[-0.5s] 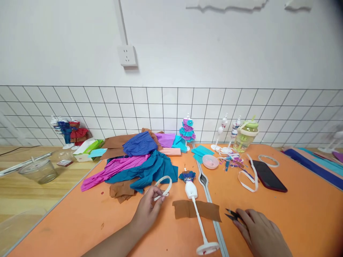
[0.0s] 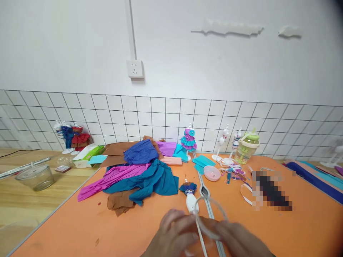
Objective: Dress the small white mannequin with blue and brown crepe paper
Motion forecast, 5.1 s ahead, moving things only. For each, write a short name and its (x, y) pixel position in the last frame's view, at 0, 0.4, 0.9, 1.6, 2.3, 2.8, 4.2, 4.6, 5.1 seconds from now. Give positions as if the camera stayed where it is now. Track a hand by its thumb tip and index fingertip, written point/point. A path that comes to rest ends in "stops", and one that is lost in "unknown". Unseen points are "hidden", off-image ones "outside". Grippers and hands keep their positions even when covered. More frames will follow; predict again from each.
white tape roll: (210, 217) (231, 195) stops
brown crepe paper strip: (199, 228) (199, 228) (156, 245) (157, 256) (187, 234) (198, 221) (193, 222) stops
small white mannequin with blue paper top: (192, 204) (192, 204) (192, 209) (181, 223) (181, 223) (181, 223) (186, 208) stops
left hand: (189, 256)/(194, 238) (176, 213)/(178, 208) (151, 240)/(150, 234) (166, 247)/(165, 244) (178, 222)/(177, 219) (173, 194)/(173, 202) (184, 210)/(182, 212) (182, 209)/(180, 212) (181, 209)/(181, 213)
right hand: (229, 229)/(216, 217) (238, 203)/(233, 206) (195, 218)/(203, 226) (165, 238)/(165, 208) (184, 222)/(187, 221) (191, 209)/(193, 214) (191, 210)/(196, 219) (192, 212)/(198, 221) (192, 215)/(195, 215)

